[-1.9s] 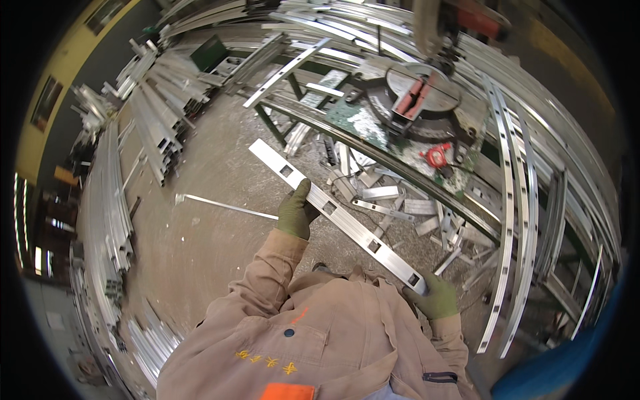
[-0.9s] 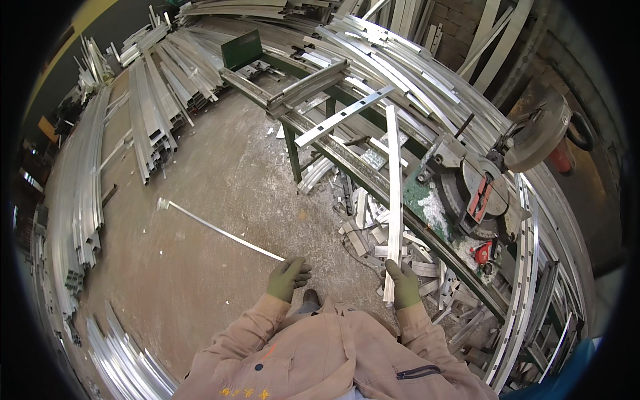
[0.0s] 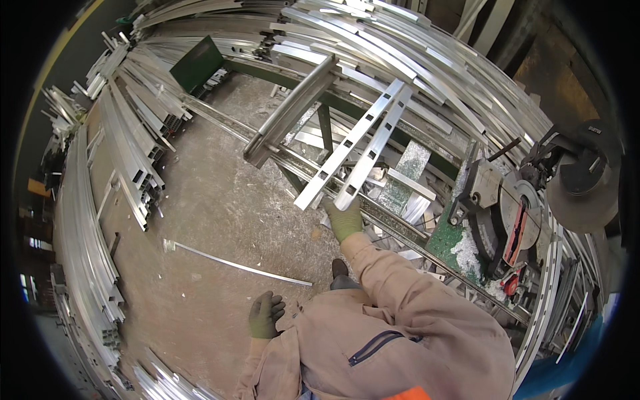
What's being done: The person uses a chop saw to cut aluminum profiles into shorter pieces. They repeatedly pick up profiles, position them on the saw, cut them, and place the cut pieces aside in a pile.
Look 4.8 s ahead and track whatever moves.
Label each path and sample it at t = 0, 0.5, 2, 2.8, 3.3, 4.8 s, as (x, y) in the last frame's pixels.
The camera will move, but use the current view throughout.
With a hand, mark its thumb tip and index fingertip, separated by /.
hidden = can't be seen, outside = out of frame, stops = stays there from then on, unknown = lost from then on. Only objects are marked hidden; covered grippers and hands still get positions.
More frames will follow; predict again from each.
short aluminum profile with square holes: (374, 148) (361, 148) (360, 145) (360, 145) (360, 145) (340, 93)
left hand: (267, 295)/(271, 293) (269, 276)/(274, 277) (247, 309)/(253, 306) (258, 358)/(257, 357) (293, 329)/(291, 329) (324, 173)/(308, 148)
right hand: (325, 200)/(346, 194) (322, 194)/(336, 188) (290, 249)/(299, 254) (291, 325)/(303, 317) (392, 346)/(396, 336) (495, 342)/(496, 341)

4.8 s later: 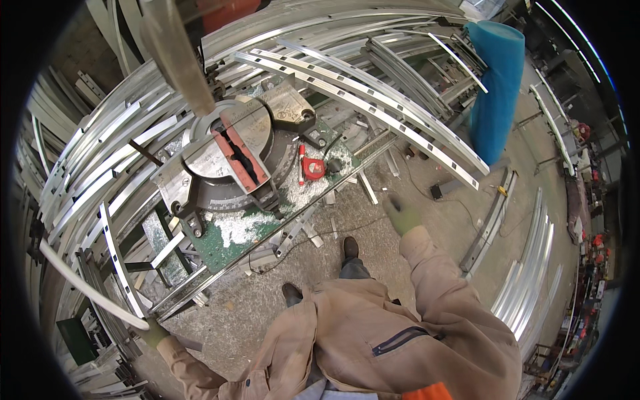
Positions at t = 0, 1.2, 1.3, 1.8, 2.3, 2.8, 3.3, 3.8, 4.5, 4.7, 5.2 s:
short aluminum profile with square holes: (88, 291) (157, 372) (161, 386) outside (121, 377) (134, 343) (113, 309) (111, 289) stops
long aluminum profile with square holes: (388, 99) (447, 20) (418, 26) (194, 229) (140, 253) (123, 285) stops
left hand: (146, 317)/(127, 320) (202, 329)/(182, 342) (201, 338)/(182, 352) (219, 385)/(203, 399) (180, 384)/(165, 385) (176, 369)/(150, 355) (120, 330)/(96, 315) (113, 317)/(99, 303) (113, 315)/(101, 304) stops
right hand: (385, 201)/(389, 195) (474, 118)/(472, 103) (470, 120)/(465, 103) (253, 215)/(234, 191) (164, 238)/(151, 222) (135, 314)/(109, 295) (137, 283)/(114, 270) (141, 263)/(123, 248) (143, 267)/(126, 252) stops

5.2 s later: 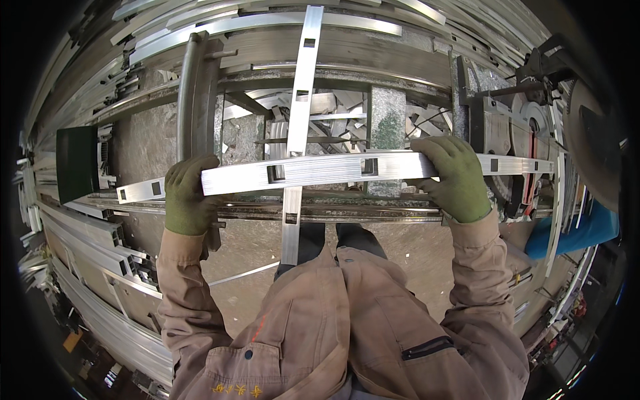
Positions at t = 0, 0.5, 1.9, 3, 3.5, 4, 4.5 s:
short aluminum profile with square holes: (322, 170) (309, 157) (428, 160) (383, 138) (367, 115) (348, 100) (354, 101)
left hand: (230, 191)/(213, 162) (203, 203)/(186, 188) (346, 184)/(345, 146) (295, 168)/(283, 138) (289, 156)/(279, 118) (278, 141)/(261, 103) (266, 140)/(246, 103)
right hand: (414, 179)/(416, 144) (427, 173)/(423, 143) (406, 168)/(409, 149) (378, 160)/(374, 151) (372, 153)/(367, 144) (353, 134)/(354, 124) (374, 147)/(367, 136)

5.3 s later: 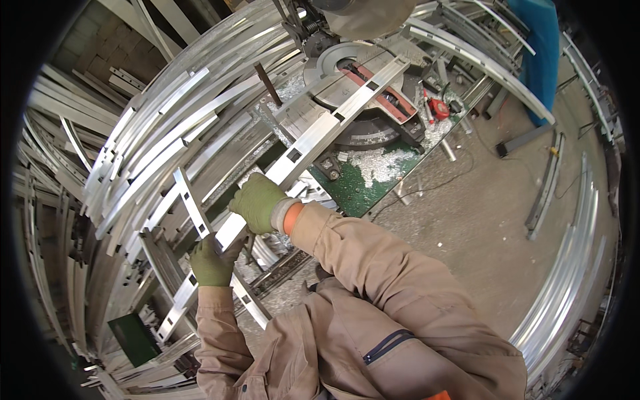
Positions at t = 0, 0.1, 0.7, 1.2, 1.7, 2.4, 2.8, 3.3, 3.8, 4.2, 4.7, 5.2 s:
short aluminum profile with square holes: (268, 184) (270, 182) (275, 181) (273, 183) (249, 217) (177, 292) (176, 289) (193, 279) (178, 305) stops
left hand: (238, 245)/(216, 237) (241, 242)/(217, 235) (241, 241)/(219, 236) (244, 240)/(220, 239) (252, 240)/(231, 236) (199, 311)/(180, 309) (182, 355)/(182, 351) (168, 341)/(168, 337) (173, 334)/(158, 332) (172, 336)/(157, 327) (174, 334)/(159, 324) (174, 337)/(163, 323)
right hand: (250, 225)/(246, 213) (251, 226)/(246, 210) (253, 229)/(248, 206) (256, 229)/(249, 205) (281, 218)/(269, 185) (227, 266)/(203, 247) (204, 276)/(184, 261) (215, 280)/(194, 264) (217, 279)/(196, 263) (215, 282)/(197, 263) (216, 280)/(199, 261) (217, 284)/(195, 269)

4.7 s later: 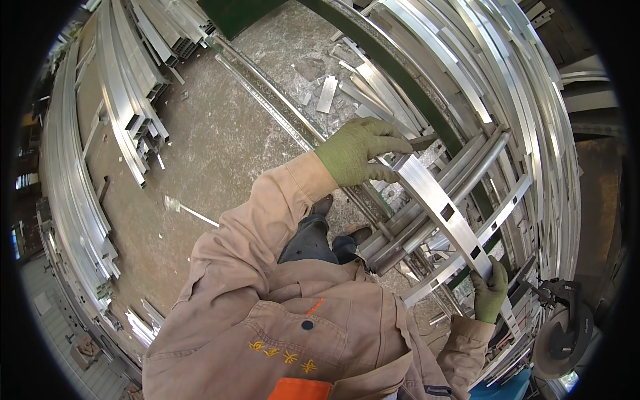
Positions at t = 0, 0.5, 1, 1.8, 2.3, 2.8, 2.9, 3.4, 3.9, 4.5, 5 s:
short aluminum profile with square holes: (463, 233) (454, 233) (452, 234) (454, 246) (441, 231) (432, 217) (432, 215) (432, 208) (473, 311) (463, 345) (450, 366)
long aluminum profile with square holes: (475, 252) (475, 252) (475, 252) (475, 252) (475, 252) (475, 252) (475, 252) (475, 252) (475, 252) (475, 252) (490, 243)
left hand: (390, 181)/(409, 149) (386, 182)/(401, 148) (393, 186)/(399, 151) (364, 168)/(385, 144) (354, 159)/(378, 134) (338, 145)/(366, 122) (335, 144)/(365, 122) (339, 137)/(362, 112) (393, 161)/(407, 123) (453, 308)/(469, 301) (479, 264)/(494, 241)
right hand: (472, 276)/(491, 259) (471, 280)/(489, 259) (471, 275)/(489, 260) (468, 273)/(486, 258) (463, 271)/(482, 256) (461, 264)/(477, 255) (463, 263)/(478, 254) (462, 260)/(475, 252) (457, 331)/(476, 330) (427, 372)/(436, 368) (414, 382)/(415, 380)

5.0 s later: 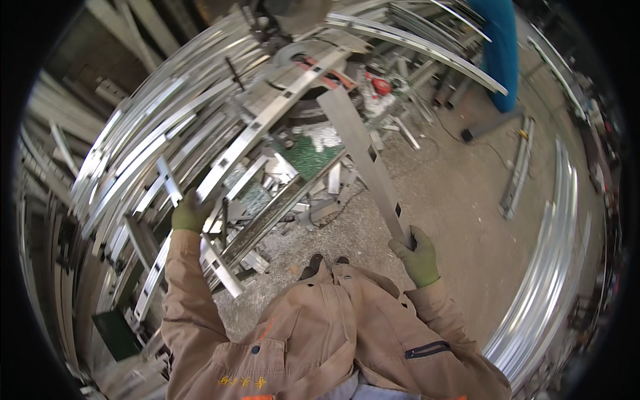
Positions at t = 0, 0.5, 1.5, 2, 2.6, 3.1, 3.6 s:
short aluminum profile with square holes: (376, 175) (476, 166) (306, 89) (311, 87) stops
long aluminum profile with square holes: (218, 174) (287, 165) (386, 177) (444, 106) (477, 79) (435, 42) (411, 42)
left hand: (212, 204)/(194, 192) (263, 220)/(247, 203) (390, 215)/(359, 201) (445, 122)/(426, 105) (505, 78)/(497, 67) (486, 69)/(477, 64) (456, 103)/(445, 103)
right hand: (390, 243)/(401, 231) (458, 202)/(461, 202) (325, 89)/(310, 75) (463, 97)/(457, 89) (525, 85)/(517, 69) (444, 51)/(446, 50) (422, 55)/(421, 43)

